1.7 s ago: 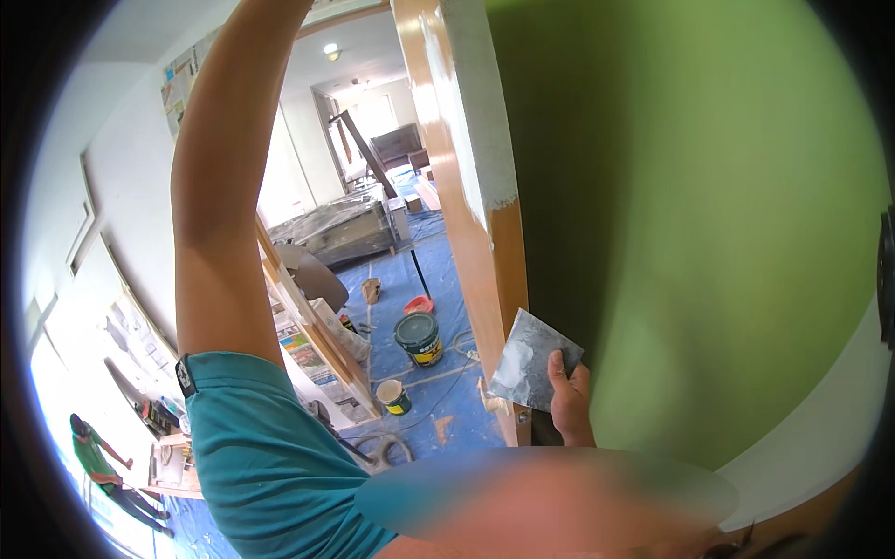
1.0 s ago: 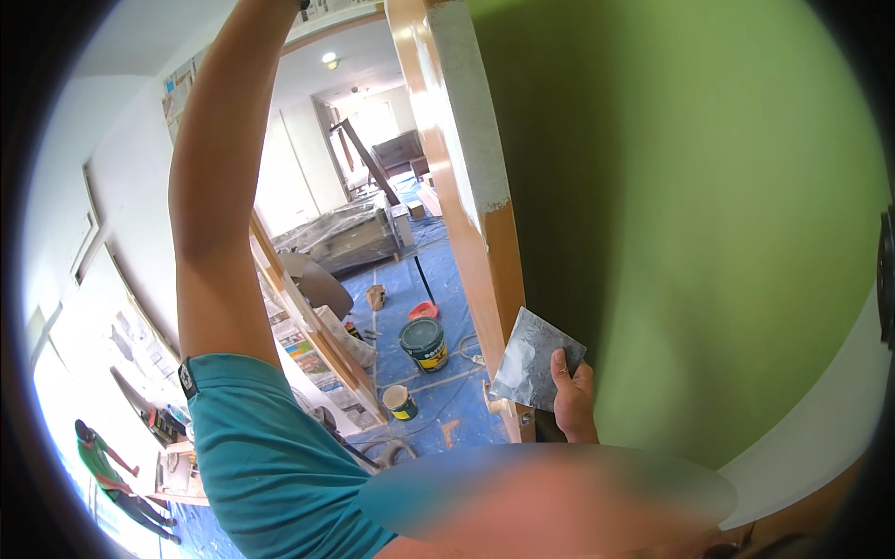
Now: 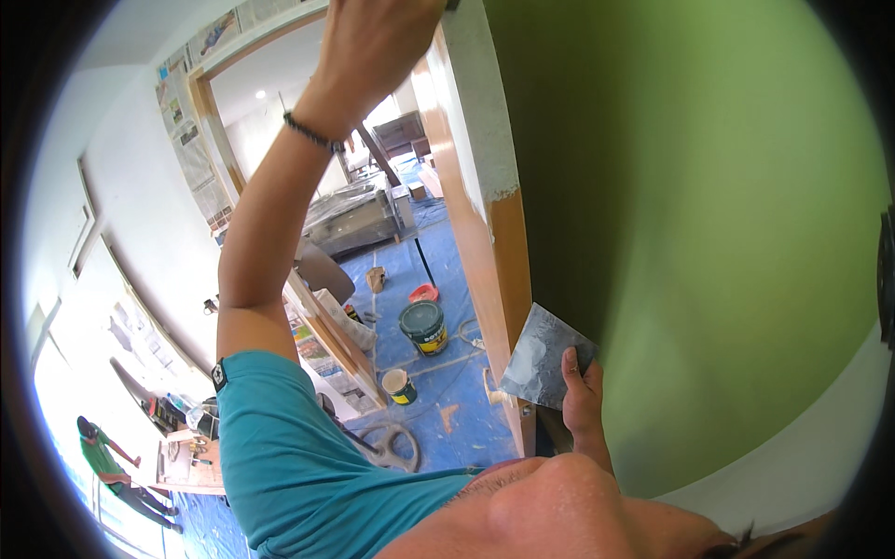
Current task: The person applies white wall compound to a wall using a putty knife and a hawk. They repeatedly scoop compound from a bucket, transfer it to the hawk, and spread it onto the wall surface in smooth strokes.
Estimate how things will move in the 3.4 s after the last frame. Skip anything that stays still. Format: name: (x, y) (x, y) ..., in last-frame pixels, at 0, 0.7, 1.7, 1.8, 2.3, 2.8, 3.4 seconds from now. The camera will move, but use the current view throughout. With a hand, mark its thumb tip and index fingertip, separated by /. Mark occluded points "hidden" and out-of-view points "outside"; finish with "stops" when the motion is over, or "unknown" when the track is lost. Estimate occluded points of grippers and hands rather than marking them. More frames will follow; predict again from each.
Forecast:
rectangular metal putty scraper: (452, 4) hidden hidden hidden hidden hidden (450, 37)
left hand: outside outside outside outside outside outside (351, 99)/(428, 52)
right hand: (572, 349)/(552, 351) (579, 346)/(557, 338) (579, 346)/(562, 337) (578, 346)/(562, 337) (578, 346)/(561, 337) (581, 349)/(563, 341) (591, 343)/(568, 330)

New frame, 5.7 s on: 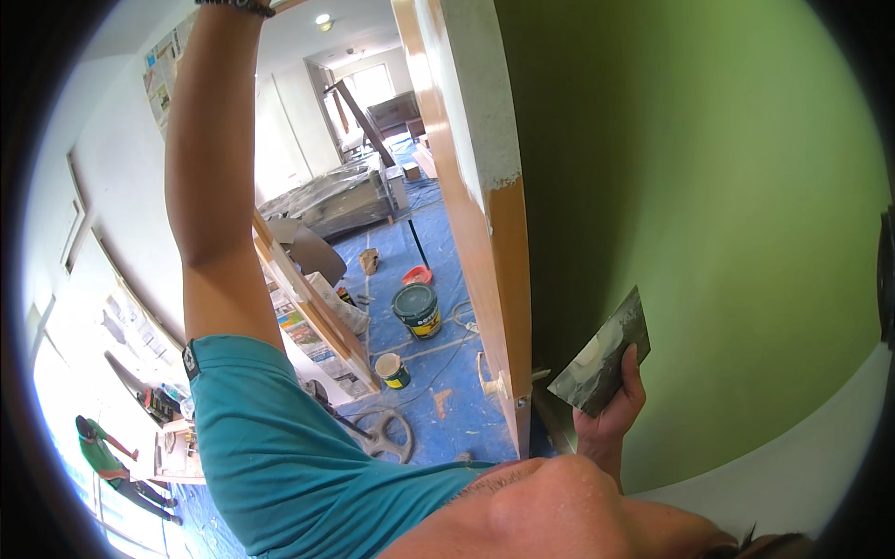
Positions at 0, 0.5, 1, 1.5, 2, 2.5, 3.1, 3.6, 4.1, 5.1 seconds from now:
rectangular metal putty scraper: (604, 355) (600, 356) (615, 332) (606, 342) (603, 334) (592, 311) (599, 306) (600, 342) (592, 344) (590, 346)
rectangular metal putty scraper: hidden hidden (568, 382) hidden hidden hidden (547, 353) hidden hidden (440, 141)
right hand: (636, 351)/(622, 328) (633, 347)/(618, 329) (627, 349)/(605, 333) (640, 334)/(626, 317) (632, 329)/(618, 310) (615, 307)/(603, 290) (612, 336)/(585, 310) (633, 336)/(619, 318) (623, 340)/(611, 320) (622, 343)/(610, 321)

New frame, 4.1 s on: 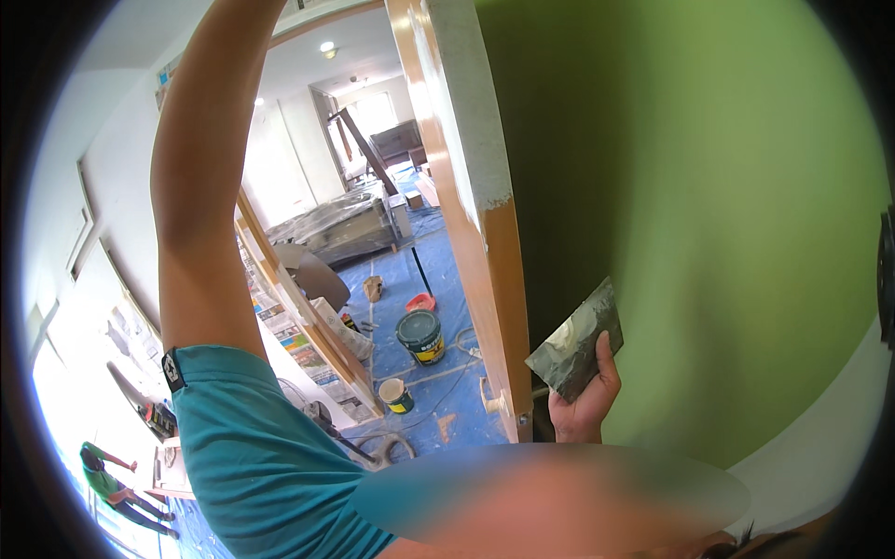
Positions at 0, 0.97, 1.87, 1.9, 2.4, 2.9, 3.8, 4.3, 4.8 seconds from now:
rectangular metal putty scraper: (578, 342) (576, 344) (552, 365) (540, 386) (538, 364) (533, 360) (538, 362) (539, 362) (593, 366)
rectangular metal putty scraper: hidden (407, 146) (485, 363) (483, 355) (440, 72) (465, 70) (497, 125) (503, 247) (551, 373)
left hand: outside (370, 179)/(399, 129) (471, 357)/(474, 341) (462, 350)/(464, 332) (433, 56)/(482, 27) (431, 53)/(482, 28) (487, 169)/(527, 130) (502, 285)/(535, 248) (520, 412)/(565, 397)
right hand: (608, 337)/(596, 318) (607, 339)/(595, 319) (552, 368)/(541, 360) (551, 369)/(539, 362) (553, 361)/(534, 360) (550, 357)/(533, 356) (557, 359)/(538, 359) (560, 355)/(545, 350) (617, 357)/(594, 344)

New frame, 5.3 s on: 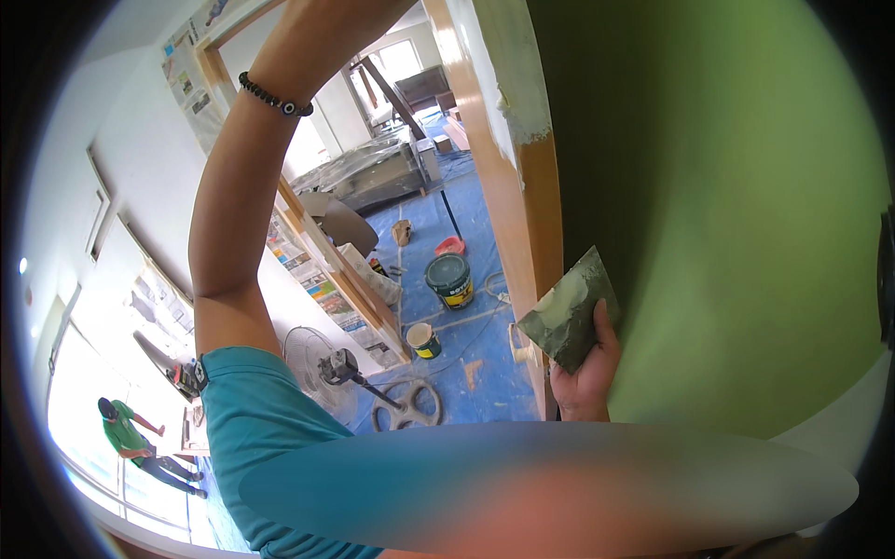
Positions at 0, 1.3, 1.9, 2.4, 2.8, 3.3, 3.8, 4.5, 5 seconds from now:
rectangular metal putty scraper: (571, 312) (587, 343) (608, 335) (612, 343) (616, 341) (606, 327) (600, 329) (610, 326) (569, 338)
rectangular metal putty scraper: hidden (562, 301) (484, 141) (464, 37) (517, 154) hidden hidden (472, 277) (497, 334)
left hand: outside (519, 334)/(556, 304) (442, 194)/(475, 161) (460, 28)/outside (485, 176)/(519, 147) outside outside (464, 299)/(476, 257) (480, 321)/(487, 308)
right hand: (609, 306)/(586, 287) (612, 318)/(591, 299) (637, 324)/(624, 309) (642, 339)/(635, 319) (649, 341)/(637, 318) (640, 328)/(628, 306) (636, 325)/(623, 304) (647, 330)/(633, 303) (575, 342)/(562, 332)

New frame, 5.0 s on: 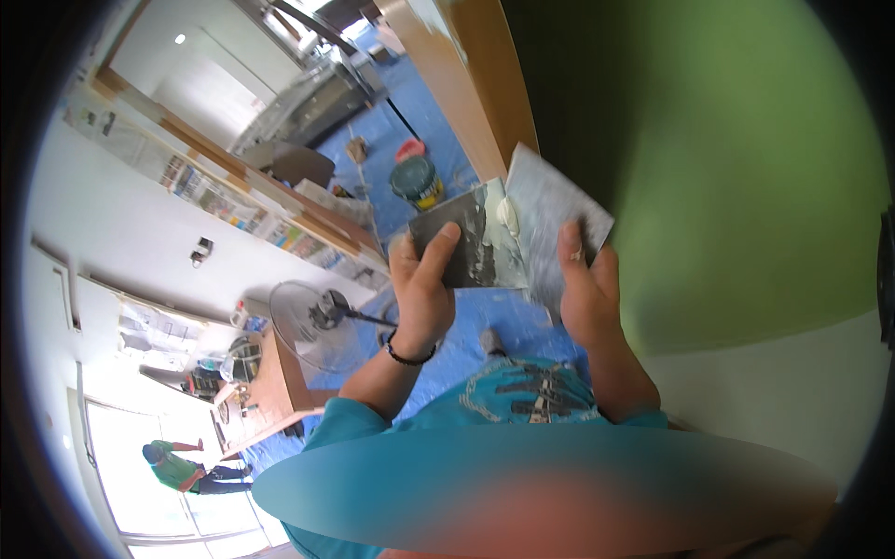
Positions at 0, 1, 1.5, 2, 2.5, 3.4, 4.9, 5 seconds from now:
rectangular metal putty scraper: (552, 228) (531, 202) (535, 201) (537, 203) (538, 205) (537, 203) (573, 231) (577, 238)
rectangular metal putty scraper: (468, 239) hidden hidden hidden outside (432, 62) (491, 267) (476, 274)
right hand: (561, 233)/(543, 222) (568, 193)/(540, 187) (573, 191)/(549, 189) (573, 197)/(550, 189) (574, 197)/(553, 186) (579, 194)/(554, 180) (601, 209)/(561, 192) (610, 209)/(575, 193)

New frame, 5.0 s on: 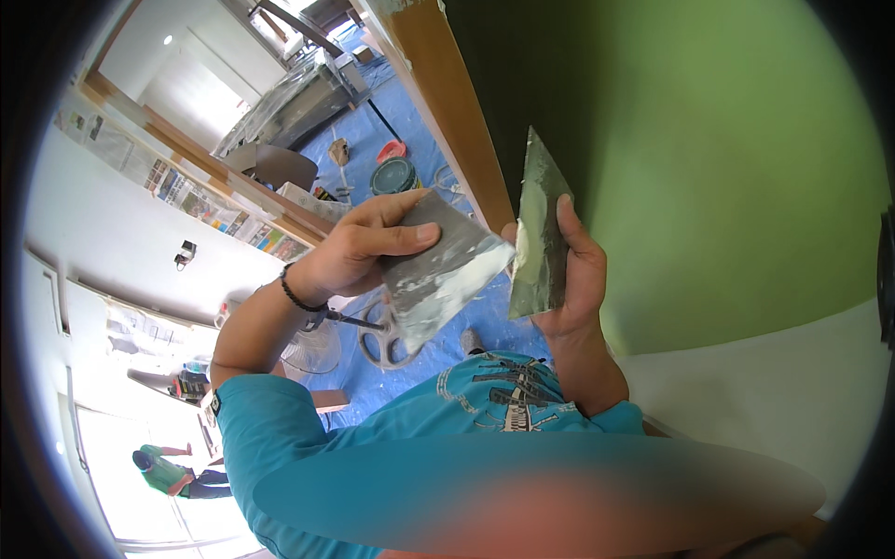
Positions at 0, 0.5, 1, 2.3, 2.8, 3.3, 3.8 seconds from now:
rectangular metal putty scraper: (540, 231) (538, 205) (541, 205) (556, 180) (572, 218) (579, 234) (591, 242)
rectangular metal putty scraper: (441, 266) hidden hidden (511, 239) hidden hidden hidden
right hand: (573, 202)/(536, 187) (575, 190)/(555, 171) (577, 190)/(556, 171) (576, 202)/(540, 188) (608, 203)/(587, 182) (613, 224)/(594, 202) (622, 231)/(605, 208)

